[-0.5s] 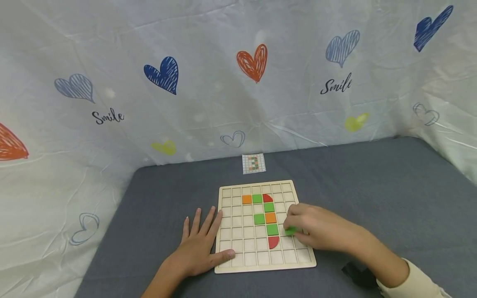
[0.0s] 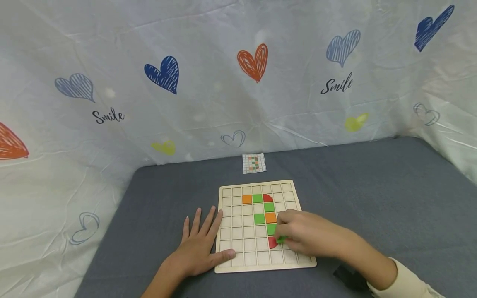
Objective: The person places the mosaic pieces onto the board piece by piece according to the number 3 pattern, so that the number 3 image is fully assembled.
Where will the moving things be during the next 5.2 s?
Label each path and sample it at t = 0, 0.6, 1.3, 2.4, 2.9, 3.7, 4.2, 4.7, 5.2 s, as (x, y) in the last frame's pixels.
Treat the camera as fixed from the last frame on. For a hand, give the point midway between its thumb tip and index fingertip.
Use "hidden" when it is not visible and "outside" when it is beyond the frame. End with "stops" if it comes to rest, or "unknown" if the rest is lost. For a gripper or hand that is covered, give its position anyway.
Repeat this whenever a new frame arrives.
green square mosaic tile: (282, 240) (275, 246) (266, 245) stops
right hand: (281, 242) (274, 248) (269, 248) (266, 256) (293, 246) (309, 233) (306, 232) (308, 231) (303, 236)

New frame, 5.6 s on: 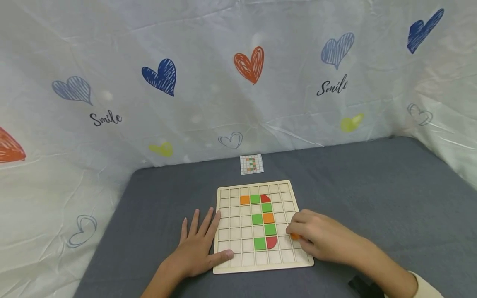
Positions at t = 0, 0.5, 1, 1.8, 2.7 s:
orange square mosaic tile: (296, 235) (284, 240) (272, 244) (257, 247) hidden
right hand: (293, 237) (281, 242) (270, 248) (256, 250) unknown

